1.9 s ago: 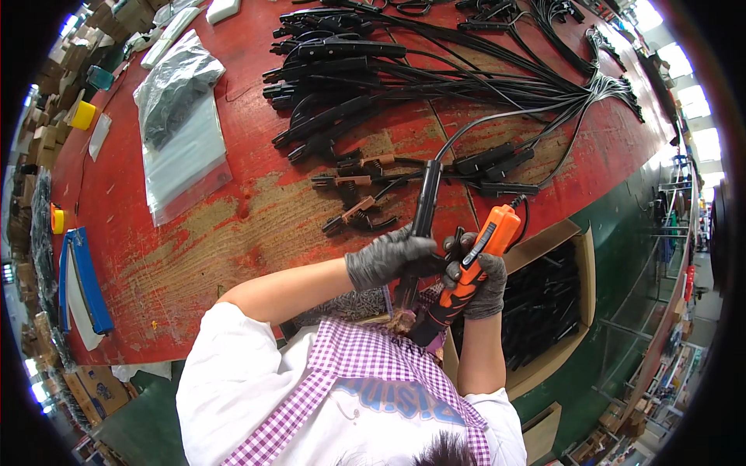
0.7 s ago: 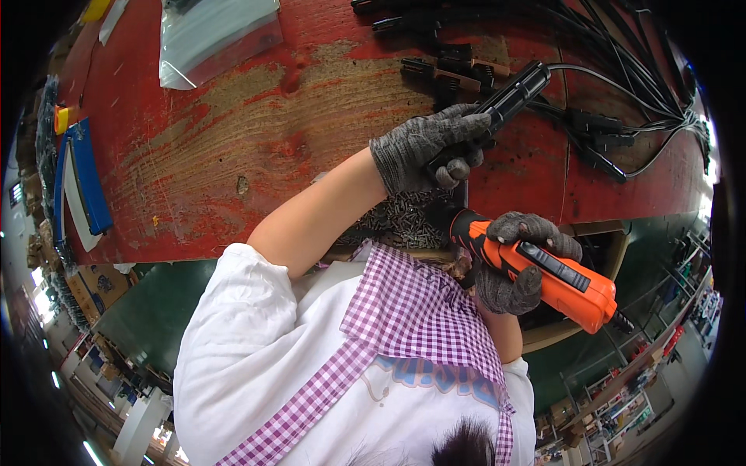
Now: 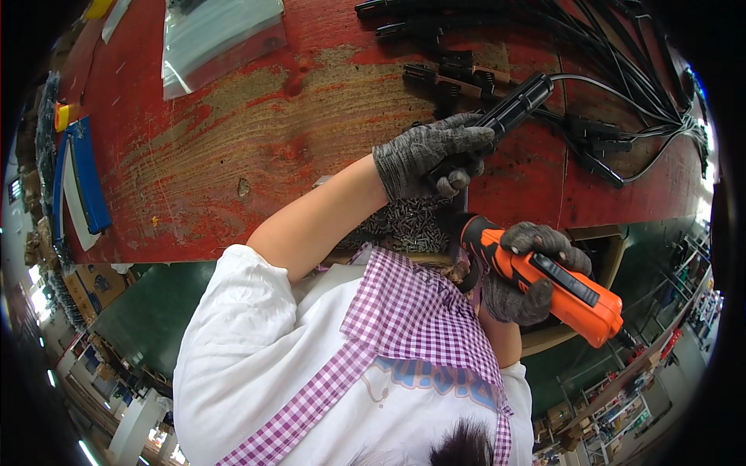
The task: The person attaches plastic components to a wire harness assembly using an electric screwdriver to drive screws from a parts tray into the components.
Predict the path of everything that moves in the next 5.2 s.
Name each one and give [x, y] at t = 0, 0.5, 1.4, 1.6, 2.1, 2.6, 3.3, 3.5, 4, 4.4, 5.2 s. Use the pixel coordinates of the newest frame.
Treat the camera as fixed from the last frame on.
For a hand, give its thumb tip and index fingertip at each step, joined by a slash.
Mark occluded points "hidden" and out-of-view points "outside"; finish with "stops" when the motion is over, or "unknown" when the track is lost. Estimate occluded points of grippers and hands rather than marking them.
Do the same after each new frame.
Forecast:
orange electric screwdriver: [541, 275] [562, 290] [568, 286] [554, 272] [558, 274] [604, 308] [608, 297] [606, 298] [610, 307] [598, 309] [600, 337]
black electrode holder with cable: [492, 126] [498, 131] [501, 135] [499, 135] [502, 137] [509, 149] [512, 157] [511, 156] [507, 159] [502, 165] [498, 178]
left hand: [488, 135]/[492, 133] [491, 141]/[495, 138] [492, 133]/[487, 157] [494, 135]/[487, 153] [491, 137]/[494, 151] [493, 147]/[498, 164] [497, 150]/[503, 164] [500, 156]/[505, 160] [501, 168]/[500, 156] [498, 170]/[494, 163] [501, 201]/[497, 175]
right hand: [545, 294]/[574, 256] [596, 330]/[619, 285] [580, 313]/[604, 264] [552, 282]/[576, 244] [562, 290]/[585, 252] [642, 380]/[669, 334] [643, 363]/[667, 316] [640, 366]/[664, 323] [622, 370]/[662, 322] [592, 367]/[634, 332] [577, 379]/[621, 351]

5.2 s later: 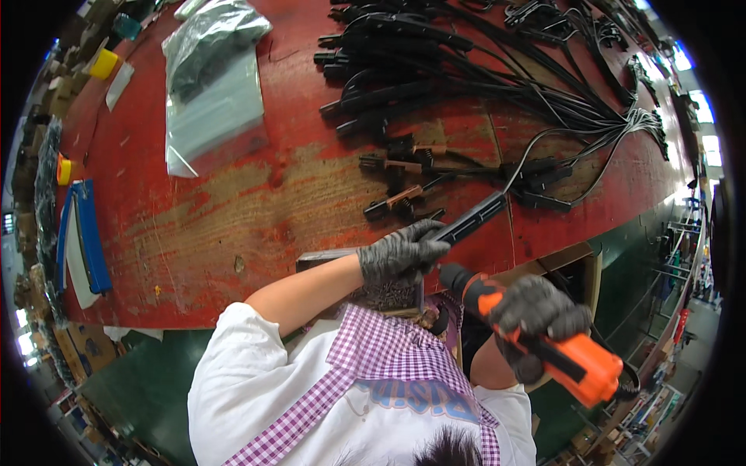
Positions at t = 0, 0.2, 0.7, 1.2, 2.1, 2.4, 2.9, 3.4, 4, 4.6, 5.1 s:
orange electric screwdriver: [530, 326] [562, 349] [551, 321] [514, 300] [520, 277] [522, 268] [509, 264] [517, 324] [481, 294] [509, 307] [543, 286]
black electrode holder with cable: [451, 233] [451, 195] [372, 94] stops
black and copper electrode holder with cable: [399, 200] [400, 197] [405, 191] [464, 268] [464, 245] [472, 231] [469, 223] [437, 173] [441, 201] [440, 205] [444, 208]
left hand: [446, 250]/[445, 230] [432, 225]/[441, 183] [407, 205]/[396, 177] [472, 297]/[477, 275] [496, 197]/[493, 199] [492, 186]/[484, 200] [473, 207]/[483, 223] [427, 157]/[446, 178] [440, 199]/[441, 206] [429, 195]/[438, 214] [428, 200]/[435, 215]
right hand: [521, 364]/[555, 332] [568, 374]/[588, 339] [556, 326]/[562, 303] [510, 313]/[508, 280] [524, 287]/[514, 258] [537, 262]/[521, 238] [529, 253]/[513, 232] [540, 345]/[560, 295] [492, 311]/[507, 265] [553, 341]/[567, 287] [599, 333]/[610, 282]

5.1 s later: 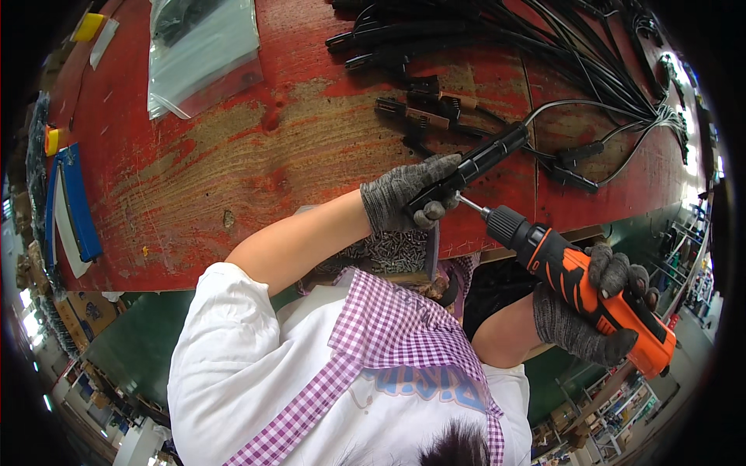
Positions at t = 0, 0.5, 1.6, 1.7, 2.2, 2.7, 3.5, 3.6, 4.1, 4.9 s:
orange electric screwdriver: [580, 285] [580, 273] [572, 271] [578, 276] [580, 270] [573, 272] [592, 314] [585, 313] [572, 308] [568, 347]
black and copper electrode holder with cable: [469, 169] [474, 175] [465, 169] [472, 170] [470, 170] [472, 178] [460, 74] outside outside outside
black and copper electrode holder with cable: [420, 114] [420, 114] [420, 114] [420, 114] [420, 114] [420, 114] [420, 114] [420, 114] [430, 120] [544, 319]
left hand: [452, 158]/[458, 176] [456, 161]/[462, 189] [458, 176]/[457, 181] [460, 176]/[461, 180] [463, 175]/[460, 182] [464, 173]/[459, 189] [438, 92]/[460, 55] outside [395, 150]/[407, 131] [526, 226]/[530, 215]
right hand: [627, 353]/[648, 299] [627, 329]/[646, 273] [617, 329]/[644, 274] [620, 328]/[645, 275] [627, 315]/[645, 267] [593, 317]/[631, 256] [599, 336]/[622, 304] [597, 327]/[614, 296] [575, 315]/[588, 283] [547, 366]/[559, 330]

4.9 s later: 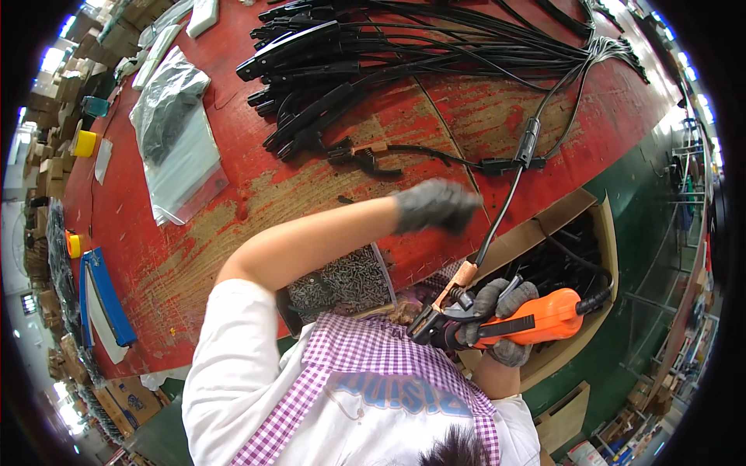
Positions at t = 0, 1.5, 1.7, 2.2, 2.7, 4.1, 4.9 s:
orange electric screwdriver: [519, 324] [450, 250] [472, 262] [426, 278] [420, 275] [468, 246] [432, 247]
black and copper electrode holder with cable: [444, 301] [404, 210] [371, 184] [370, 191] [377, 204] [388, 205] [389, 208]
left hand: [463, 229]/[469, 218] [405, 208]/[427, 219] [355, 169]/[392, 187] [349, 192]/[385, 202] [362, 204]/[370, 217] [370, 214]/[386, 212] [367, 206]/[378, 220]
right hand: [496, 349]/[502, 311] [470, 230]/[455, 206] [495, 251]/[491, 219] [420, 283]/[444, 246] [419, 279]/[435, 241] [533, 262]/[531, 208] [472, 271]/[484, 199]

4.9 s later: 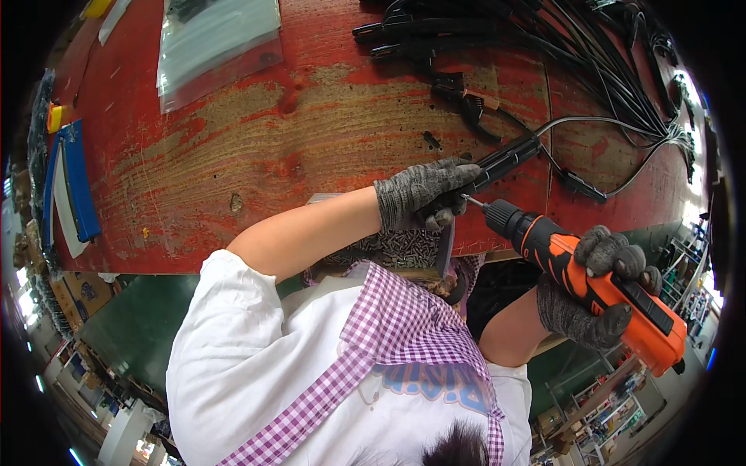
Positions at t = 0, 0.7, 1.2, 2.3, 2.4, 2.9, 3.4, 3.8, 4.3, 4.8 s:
orange electric screwdriver: [586, 280] [581, 283] [599, 317] [560, 327] [567, 335] [555, 334] [550, 264] [551, 302] [520, 283] [505, 263]
black and copper electrode holder with cable: [484, 175] [480, 177] [457, 83] outside stops
black and copper electrode holder with cable: [471, 94] [471, 94] [471, 94] [501, 264] [510, 287] [477, 277] [517, 193] [490, 123] [483, 139] [487, 147]
left hand: [474, 166]/[472, 184] [474, 169]/[471, 187] [458, 82]/[462, 89] [511, 314]/[529, 276] [526, 272]/[530, 259] [588, 221]/[577, 215] [547, 212]/[540, 210] [480, 92]/[511, 127] [476, 121]/[482, 144] [489, 142]/[482, 156]
right hand: [620, 327]/[650, 276] [598, 332]/[634, 280] [612, 332]/[630, 306] [533, 336]/[553, 306] [550, 351]/[564, 319] [528, 351]/[548, 317] [569, 266]/[559, 232] [578, 306]/[590, 276] [532, 297]/[561, 268] [512, 272]/[539, 241]

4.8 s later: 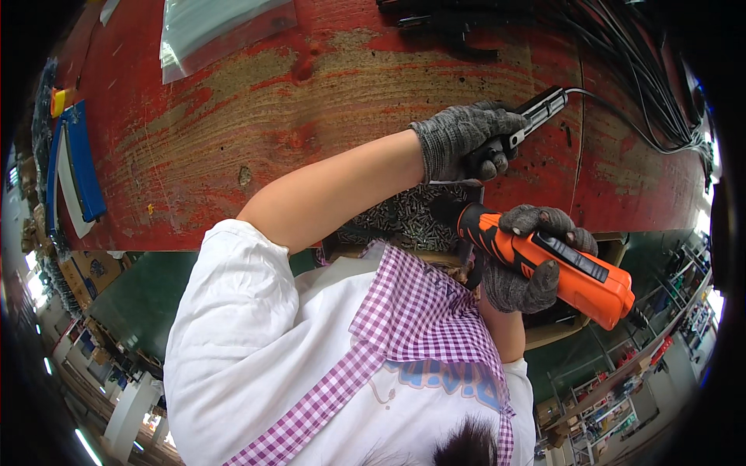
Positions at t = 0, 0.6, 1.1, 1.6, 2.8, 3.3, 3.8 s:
orange electric screwdriver: [539, 259] [596, 309] [623, 290] [622, 286] [633, 311] [569, 318] [495, 284]
black and copper electrode holder with cable: [519, 128] [524, 134] [534, 140] [534, 141] [517, 134] [483, 77] [483, 77]
left hand: [524, 123]/[516, 137] [523, 118]/[523, 143] [525, 117]/[532, 149] [534, 143]/[533, 143] [522, 163]/[515, 127] [371, 134]/[354, 104] [324, 208]/[313, 182]
right hand: [547, 270]/[575, 238] [635, 376]/[661, 329] [659, 360]/[676, 322] [654, 355]/[675, 316] [639, 352]/[665, 319] [552, 320]/[563, 307] [489, 283]/[490, 274]

